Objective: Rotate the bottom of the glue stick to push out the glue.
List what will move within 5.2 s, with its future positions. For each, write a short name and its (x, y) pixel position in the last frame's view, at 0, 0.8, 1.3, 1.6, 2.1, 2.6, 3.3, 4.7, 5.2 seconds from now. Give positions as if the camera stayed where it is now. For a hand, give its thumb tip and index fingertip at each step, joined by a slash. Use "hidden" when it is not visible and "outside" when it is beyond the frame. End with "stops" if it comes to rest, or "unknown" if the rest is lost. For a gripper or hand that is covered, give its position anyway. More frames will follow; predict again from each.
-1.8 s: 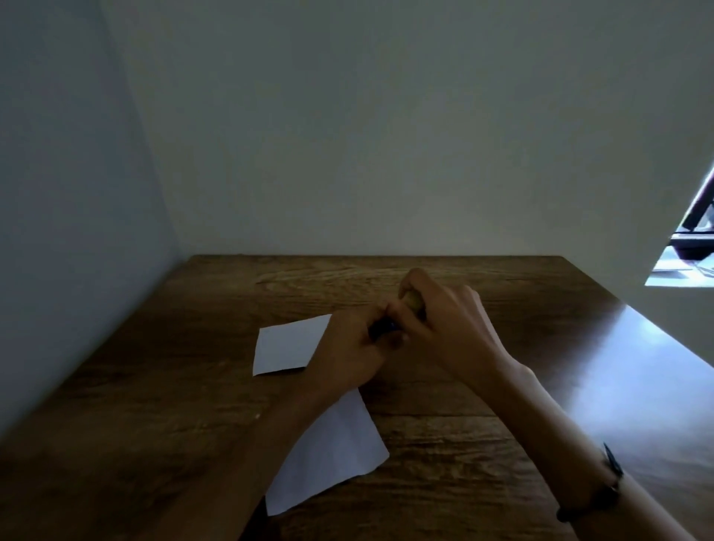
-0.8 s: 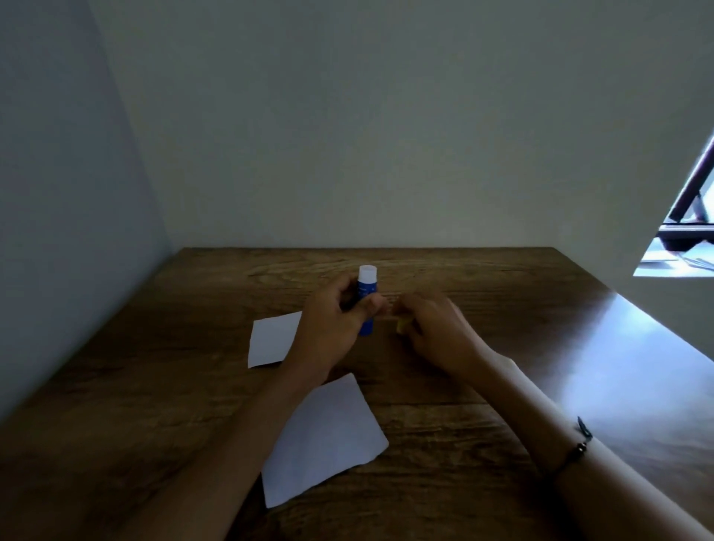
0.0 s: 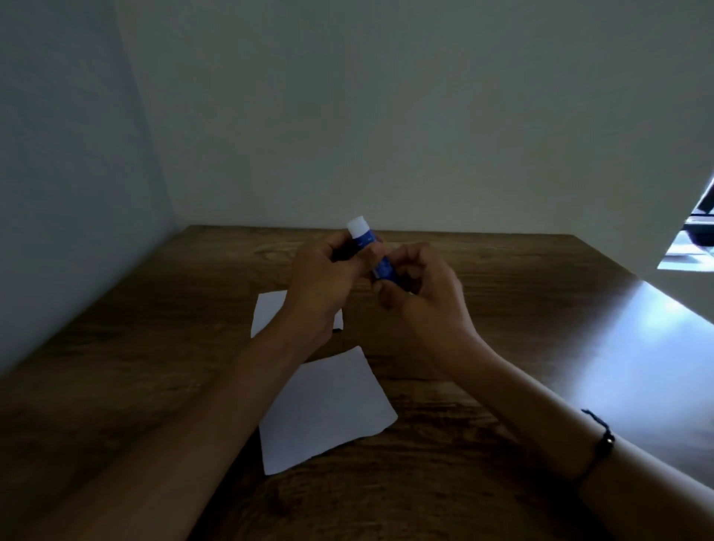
blue glue stick: (371, 250) (369, 248) (361, 242) (364, 247) (368, 246) (365, 246) stops
left hand: (380, 245)/(380, 235) (379, 234)/(378, 228) (371, 230)/(373, 223) (374, 235)/(375, 228) (378, 235)/(379, 227) (376, 235)/(377, 228) (369, 231)/(372, 224) stops
right hand: (374, 283)/(384, 259) (371, 282)/(356, 275) (381, 270)/(357, 277) (379, 277)/(366, 268) (375, 278)/(366, 264) (378, 275)/(366, 265) (381, 262)/(355, 269) (373, 274)/(359, 269) (370, 279)/(357, 271)

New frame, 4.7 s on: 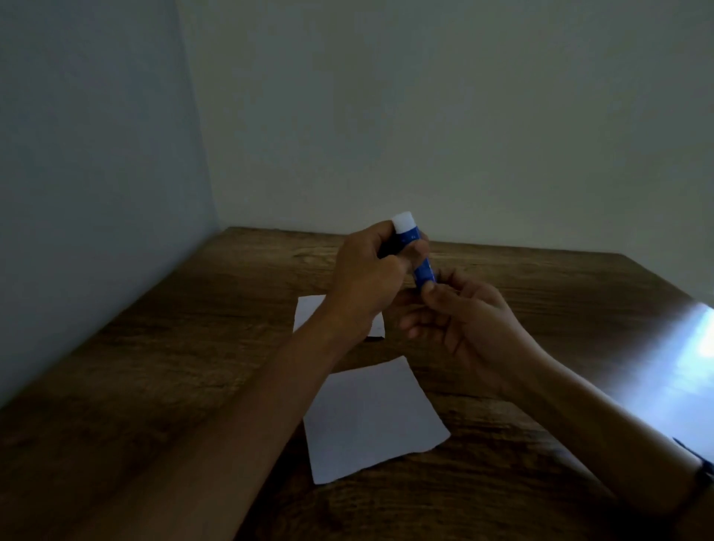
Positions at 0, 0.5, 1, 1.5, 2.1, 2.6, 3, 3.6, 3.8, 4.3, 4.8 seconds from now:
left hand: (427, 239)/(432, 232) (425, 237)/(429, 233) (429, 242)/(431, 235) (432, 244)/(432, 236) (425, 242)/(428, 233) (426, 244)/(430, 237) (423, 241)/(427, 236) (419, 240)/(426, 236) (420, 243)/(428, 238) (424, 250)/(426, 241) (416, 247)/(420, 241)

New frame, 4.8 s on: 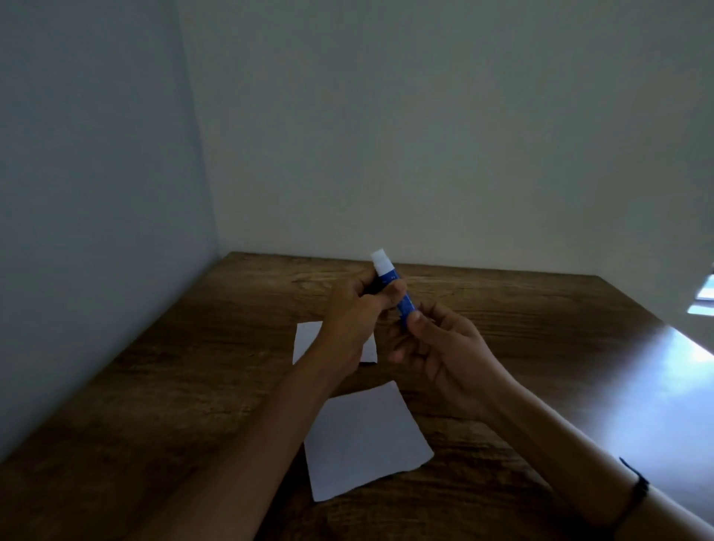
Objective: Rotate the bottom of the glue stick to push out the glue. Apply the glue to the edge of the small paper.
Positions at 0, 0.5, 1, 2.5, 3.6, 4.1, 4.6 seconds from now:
blue glue stick: (394, 289) (431, 277) (427, 302) (368, 294) (379, 319) (375, 306) (376, 318)
small white paper: (332, 342) (332, 342) (345, 348) (344, 348) (351, 347) stops
left hand: (404, 282)/(407, 276) (359, 305)/(377, 298) (367, 348)/(363, 323) (358, 350)/(360, 317) stops
right hand: (410, 316)/(395, 312) (438, 287)/(431, 267) (438, 288)/(426, 286) (359, 299)/(370, 280) (369, 332)/(379, 304) (362, 317)/(376, 292) (364, 331)/(375, 305)

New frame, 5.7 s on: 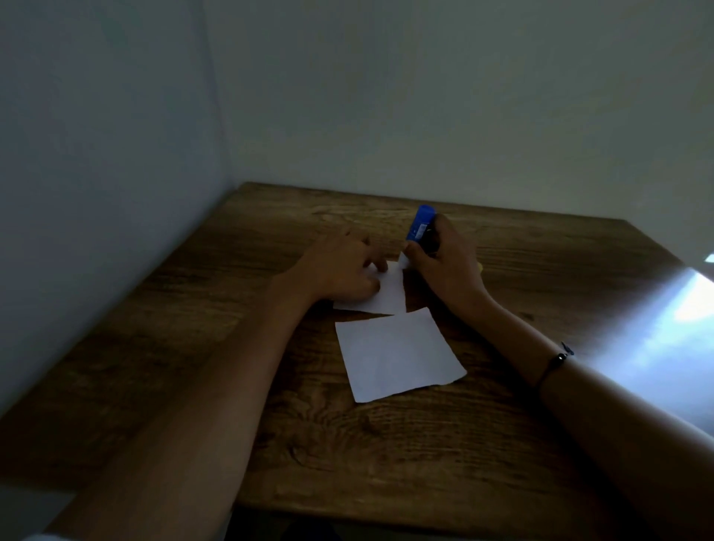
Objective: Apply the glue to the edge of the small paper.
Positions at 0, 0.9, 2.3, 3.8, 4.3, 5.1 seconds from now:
blue glue stick: (416, 234) (403, 228) (414, 259) (428, 242) (416, 233) (407, 231)
left hand: (379, 277)/(387, 262) (392, 287)/(384, 259) (394, 286)/(385, 258) (391, 281)/(372, 262) (396, 282)/(377, 272) (392, 283)/(384, 263)
right hand: (405, 238)/(418, 222) (393, 235)/(406, 216) (400, 270)/(412, 247) (415, 248)/(428, 230) (405, 238)/(420, 218) (395, 240)/(409, 221)

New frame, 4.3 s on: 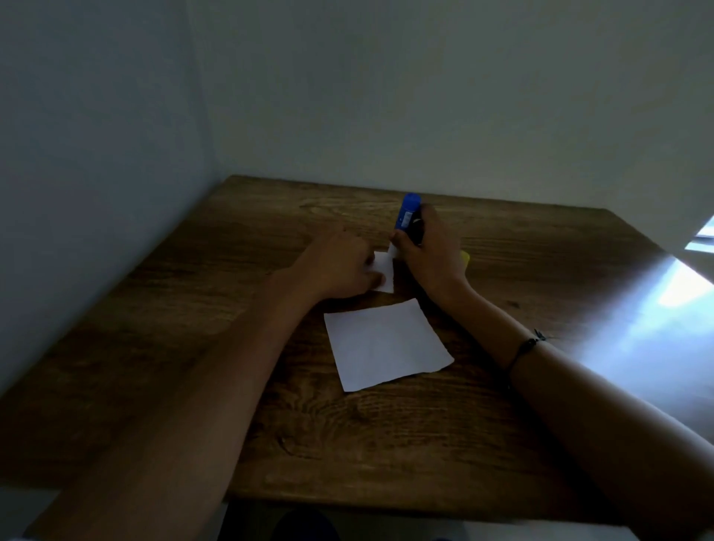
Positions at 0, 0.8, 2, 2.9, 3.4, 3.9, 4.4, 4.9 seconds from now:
blue glue stick: (404, 223) (395, 222) (399, 248) (416, 238) (410, 228) (401, 224) stops
left hand: (384, 273)/(365, 263) (380, 274)/(373, 254) (379, 273)/(373, 255) (352, 270)/(377, 259) (365, 268)/(377, 253) (359, 270)/(367, 253) stops
right hand: (393, 229)/(408, 209) (383, 231)/(397, 212) (387, 263)/(398, 238) (402, 242)/(414, 229) (400, 231)/(412, 215) (393, 229)/(406, 208) (389, 227)/(404, 209) (386, 229)/(401, 205)

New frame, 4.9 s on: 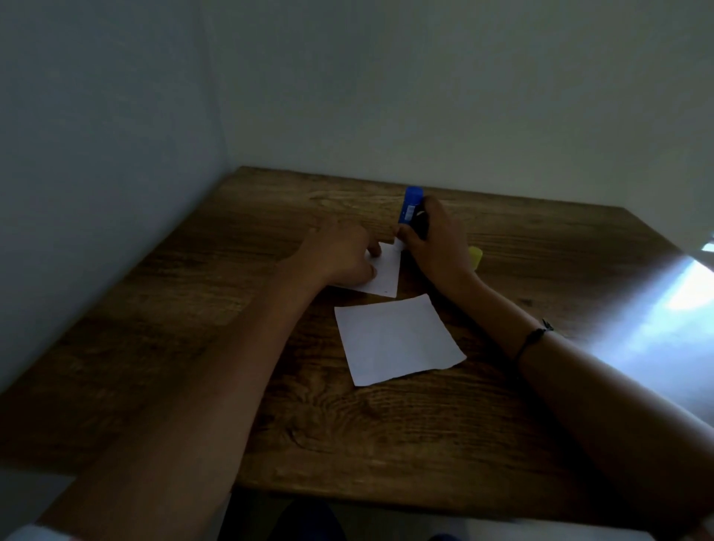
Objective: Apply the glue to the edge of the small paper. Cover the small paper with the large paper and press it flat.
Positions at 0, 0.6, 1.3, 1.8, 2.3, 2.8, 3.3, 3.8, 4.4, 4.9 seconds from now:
blue glue stick: (407, 216) (403, 221) (404, 246) (400, 256) (406, 248) (452, 236) (469, 253) (468, 255) (470, 248) (470, 248)
small white paper: (377, 269) (377, 270) (375, 269) (374, 268) (378, 267) (388, 269) (385, 272) (385, 272) (383, 274) (403, 350)
large white paper: (397, 338) (397, 338) (397, 338) (397, 338) (397, 338) (397, 338) (397, 338) (397, 338) (388, 338) (506, 332)
left hand: (373, 268)/(380, 247) (374, 268)/(379, 246) (376, 278)/(376, 247) (379, 284)/(376, 251) (385, 284)/(376, 250) (393, 259)/(372, 248) (395, 259)/(362, 247) (398, 262)/(360, 250) (396, 268)/(358, 245) (416, 337)/(366, 307)
right hand: (397, 223)/(412, 199) (393, 232)/(407, 213) (392, 260)/(406, 239) (391, 272)/(400, 248) (396, 261)/(408, 239) (458, 244)/(441, 220) (457, 250)/(464, 244) (449, 262)/(461, 243) (405, 306)/(414, 301) (540, 311)/(547, 317)

